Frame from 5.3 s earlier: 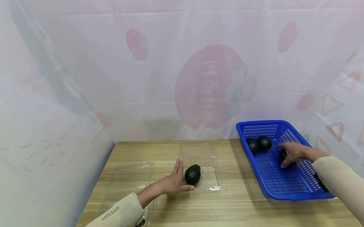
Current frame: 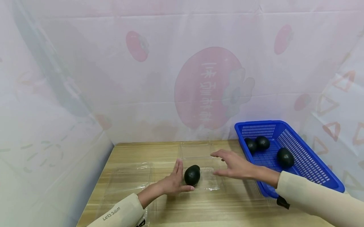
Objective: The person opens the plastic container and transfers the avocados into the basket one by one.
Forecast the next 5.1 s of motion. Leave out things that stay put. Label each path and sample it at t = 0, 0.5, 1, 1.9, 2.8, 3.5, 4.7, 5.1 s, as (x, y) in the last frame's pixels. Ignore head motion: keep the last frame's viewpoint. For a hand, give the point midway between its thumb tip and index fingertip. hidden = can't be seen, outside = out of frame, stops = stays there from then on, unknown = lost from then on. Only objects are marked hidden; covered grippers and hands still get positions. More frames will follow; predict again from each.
dark green avocado: (192, 175) (192, 175) (192, 175) (193, 175) (198, 176) (199, 175) (200, 171) (201, 170)
right hand: (207, 163) (199, 165) (193, 167) (187, 171) (191, 174) (188, 179) (190, 174) (190, 173)

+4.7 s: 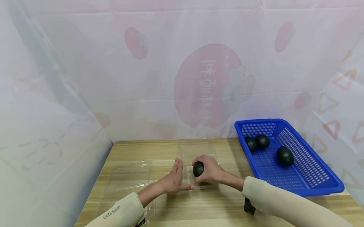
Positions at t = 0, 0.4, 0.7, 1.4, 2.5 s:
dark green avocado: (200, 170) (200, 168) (204, 166) (213, 162) (236, 153)
right hand: (189, 172) (190, 171) (192, 169) (201, 165) (222, 157)

